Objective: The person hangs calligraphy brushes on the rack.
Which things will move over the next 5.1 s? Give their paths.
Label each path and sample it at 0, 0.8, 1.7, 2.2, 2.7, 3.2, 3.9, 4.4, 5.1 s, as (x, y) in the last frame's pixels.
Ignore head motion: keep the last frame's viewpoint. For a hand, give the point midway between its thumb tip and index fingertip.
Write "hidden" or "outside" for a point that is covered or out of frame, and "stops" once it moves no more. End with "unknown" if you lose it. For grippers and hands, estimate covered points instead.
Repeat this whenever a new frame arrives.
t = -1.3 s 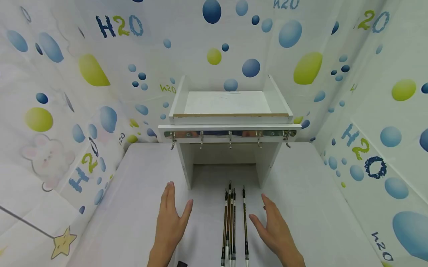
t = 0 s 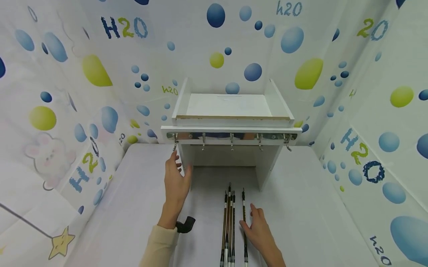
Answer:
dark-handled calligraphy brush: (245, 228) (245, 228) (245, 226) (250, 219) (256, 210) (263, 203) (276, 194) stops
right hand: (240, 213) (239, 217) (239, 218) (244, 211) (250, 205) (258, 199) (271, 191) (273, 188) (274, 186)

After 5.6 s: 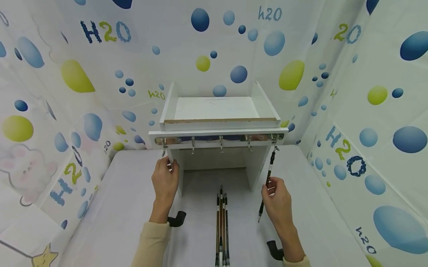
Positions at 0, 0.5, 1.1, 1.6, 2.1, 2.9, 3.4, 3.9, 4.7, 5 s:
dark-handled calligraphy brush: (267, 186) (266, 178) (264, 171) stops
right hand: (262, 182) (260, 177) (258, 172) (259, 171) (259, 176) (231, 209) (225, 216) (223, 219) (224, 219) (226, 214)

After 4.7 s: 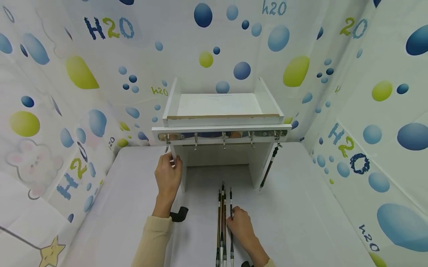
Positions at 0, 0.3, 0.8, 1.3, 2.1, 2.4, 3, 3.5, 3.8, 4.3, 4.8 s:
black calligraphy brush: (231, 224) (234, 220) (237, 212) (240, 203) (247, 191) (248, 187) (246, 187) (247, 187) (247, 186) (247, 184) (247, 176)
right hand: (226, 215) (229, 210) (233, 202) (235, 195) (242, 187) (243, 184) (242, 183) (242, 182) (243, 181) (242, 180) (242, 176)

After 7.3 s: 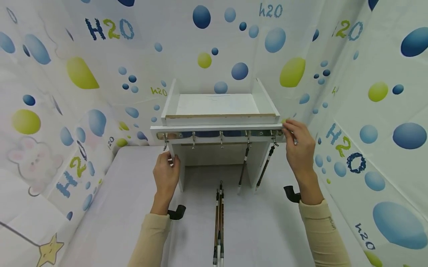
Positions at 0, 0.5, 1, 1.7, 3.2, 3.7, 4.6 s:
brown calligraphy brush with black ends: (217, 225) (217, 225) (217, 225) (217, 225) (216, 223) (213, 219) (218, 200)
left hand: (169, 155) (169, 154) (170, 162) (204, 201) (212, 215) (211, 207) (216, 190)

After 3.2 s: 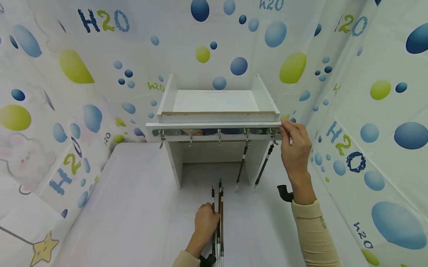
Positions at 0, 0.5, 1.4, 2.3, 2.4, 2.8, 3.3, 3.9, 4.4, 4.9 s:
brown calligraphy brush with black ends: (213, 222) (211, 218) (215, 199) (215, 189) (215, 188) (215, 185) (216, 177) (216, 172) stops
left hand: (209, 213) (208, 205) (214, 189) (213, 178) (213, 177) (213, 175) (212, 171) (212, 170) (209, 185) (215, 207)

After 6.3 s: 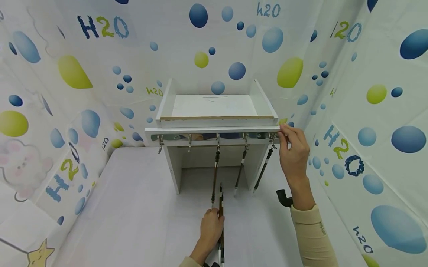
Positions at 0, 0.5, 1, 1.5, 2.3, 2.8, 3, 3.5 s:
reddish-brown calligraphy brush: (219, 222) (220, 221) (220, 219) (221, 215) (220, 205) (209, 199) (201, 197) (193, 197)
left hand: (216, 215) (216, 215) (217, 214) (218, 210) (218, 204) (206, 198) (197, 196) (190, 196)

